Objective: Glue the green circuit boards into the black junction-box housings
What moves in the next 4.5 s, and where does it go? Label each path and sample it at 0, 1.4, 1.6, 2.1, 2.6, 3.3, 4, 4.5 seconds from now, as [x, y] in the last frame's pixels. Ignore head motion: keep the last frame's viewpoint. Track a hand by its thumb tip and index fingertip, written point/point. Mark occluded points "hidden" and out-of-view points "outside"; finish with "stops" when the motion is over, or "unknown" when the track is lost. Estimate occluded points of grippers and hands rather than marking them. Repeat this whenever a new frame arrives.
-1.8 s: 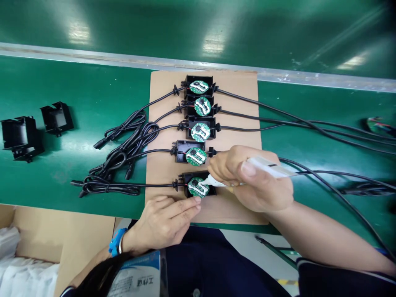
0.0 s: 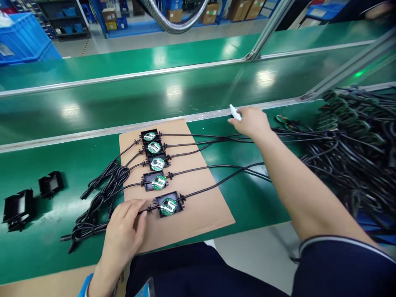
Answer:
white glue tube: [239, 117] [261, 120] stops
round green circuit board with cables: [168, 206] [179, 206] [178, 206] [175, 205] [175, 205] [179, 202] [180, 197] [175, 201]
black junction-box housing: [168, 205] [178, 209] [177, 209] [176, 208] [175, 208] [180, 205] [181, 200] [176, 203]
left hand: [187, 206]/[190, 196] [199, 209]/[199, 212] [198, 210]/[198, 213] [197, 209]/[197, 212] [194, 205]/[197, 211] [210, 213]/[217, 207] [207, 210]/[222, 196] [210, 211]/[221, 195]
right hand: [270, 117]/[278, 121] [232, 206]/[222, 200] [227, 205]/[217, 198] [225, 203]/[216, 200] [220, 202]/[215, 199] [232, 204]/[229, 203] [229, 193]/[237, 206] [228, 192]/[231, 195]

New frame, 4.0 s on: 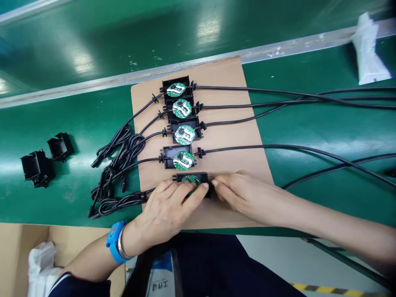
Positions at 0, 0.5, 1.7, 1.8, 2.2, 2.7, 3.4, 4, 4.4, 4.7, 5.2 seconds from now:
round green circuit board with cables: [191, 181] [185, 184] [182, 195] stops
round green circuit board with cables: [184, 161] [184, 161] [172, 168] [175, 171] [174, 168] [176, 161] [176, 160] [175, 161] [174, 165] [176, 164] [180, 159]
black junction-box housing: [192, 183] [186, 186] [186, 194] stops
black junction-box housing: [178, 157] [178, 157] [178, 157] [178, 157] [178, 157] [178, 161] [178, 161] [177, 161] [175, 165] [177, 164] [182, 162]
left hand: [224, 195]/[246, 183] [227, 197]/[243, 179] [198, 161]/[200, 154] [196, 160]/[197, 155] [194, 166]/[196, 163] [198, 161]/[200, 160] [195, 160]/[202, 160] [195, 166]/[207, 154] [205, 171]/[214, 158] [214, 168]/[222, 166] [215, 167]/[227, 160]
right hand: [255, 178]/[264, 195] [254, 177]/[256, 179] [250, 157]/[239, 150] [252, 151]/[241, 146] [262, 176]/[232, 169] [236, 165]/[224, 158] [230, 167]/[223, 159] [230, 170]/[225, 165] [236, 168]/[225, 161] [244, 164]/[241, 167] [243, 155]/[243, 161]

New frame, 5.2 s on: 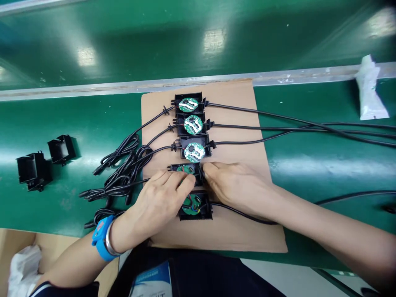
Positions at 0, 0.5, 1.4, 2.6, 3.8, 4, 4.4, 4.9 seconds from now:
round green circuit board with cables: [186, 171] [180, 173] [172, 181] [189, 188] stops
black junction-box housing: [187, 173] [181, 175] [171, 185] [191, 189] stops
black junction-box housing: [195, 148] [195, 148] [195, 148] [192, 156] [192, 149] [192, 149] [191, 147] [191, 154]
left hand: [222, 183]/[234, 175] [220, 184]/[237, 170] [206, 180]/[209, 180] [216, 156]/[214, 160] [209, 150]/[212, 153] [211, 148]/[211, 153] [211, 161]/[224, 144] [228, 164]/[235, 162]
right hand: [250, 171]/[249, 176] [247, 169]/[246, 169] [216, 197]/[220, 188] [265, 160]/[243, 157] [243, 156]/[236, 157] [244, 157]/[238, 159] [243, 157]/[236, 157] [262, 163]/[256, 160]

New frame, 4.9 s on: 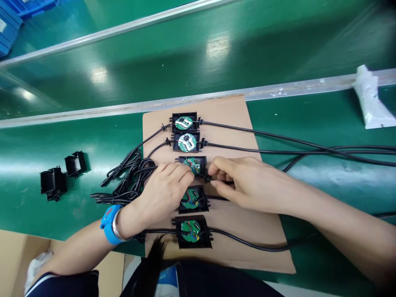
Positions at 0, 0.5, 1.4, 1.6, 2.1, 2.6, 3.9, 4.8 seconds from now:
round green circuit board with cables: [192, 166] [193, 167] [190, 163] [191, 162] [186, 172] [181, 175] [194, 169] [194, 169]
black junction-box housing: [192, 167] [194, 169] [191, 165] [192, 164] [186, 172] [181, 177] [196, 170] [196, 170]
left hand: [227, 176]/[233, 174] [227, 178]/[233, 178] [227, 178]/[242, 163] [232, 178]/[241, 164] [212, 166]/[216, 164] [214, 163]/[217, 165] [213, 138]/[213, 133] [221, 148]/[216, 135]
right hand: [259, 176]/[254, 172] [255, 167]/[255, 172] [254, 166]/[250, 168] [254, 164]/[249, 169] [241, 177]/[234, 167] [228, 179]/[225, 174] [241, 147]/[231, 148] [241, 144]/[234, 142]

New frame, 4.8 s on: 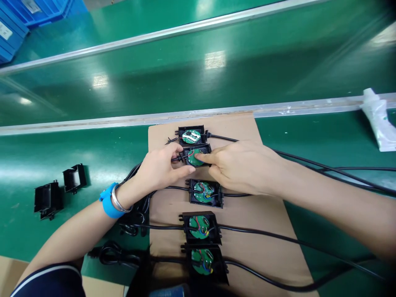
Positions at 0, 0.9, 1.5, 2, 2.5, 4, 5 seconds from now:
round green circuit board with cables: [196, 157] [196, 163] [193, 162] [195, 159] [197, 163] [195, 160] [192, 167]
round green circuit board with cables: [191, 136] [191, 136] [191, 136] [191, 136] [191, 136] [191, 136] [183, 129]
black junction-box housing: [197, 156] [197, 163] [194, 161] [195, 160] [195, 164] [193, 162] [192, 167]
left hand: [230, 164]/[224, 149] [219, 162]/[222, 163] [219, 160]/[214, 168] [218, 170]/[225, 166] [228, 171]/[237, 171] [232, 172]/[245, 162] [204, 137]/[203, 141]
right hand: [252, 161]/[242, 157] [250, 167]/[240, 164] [250, 172]/[245, 171] unknown

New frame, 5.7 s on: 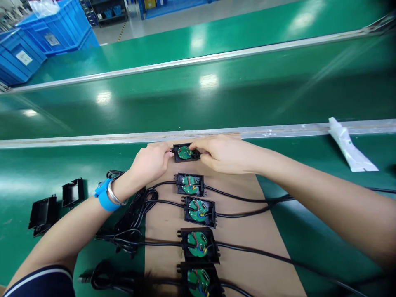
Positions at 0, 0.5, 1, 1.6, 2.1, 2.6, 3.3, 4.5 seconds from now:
round green circuit board with cables: [185, 153] [184, 150] [190, 162] [193, 157] [196, 153] [195, 155] [193, 163] [196, 161]
black junction-box housing: [186, 153] [185, 150] [189, 162] [189, 157] [189, 154] [190, 155] [191, 162] [192, 159]
left hand: [212, 149]/[209, 154] [209, 149]/[208, 154] [212, 159]/[211, 168] [213, 159]/[210, 166] [210, 160]/[206, 163] [214, 170]/[225, 164] [224, 169]/[230, 171] [225, 165]/[235, 163]
right hand: [245, 150]/[232, 149] [236, 153]/[228, 149] [241, 171]/[232, 168] [238, 170]/[229, 165] [238, 171]/[229, 167] [241, 170]/[233, 170] [246, 157]/[247, 164] [244, 158]/[238, 160]

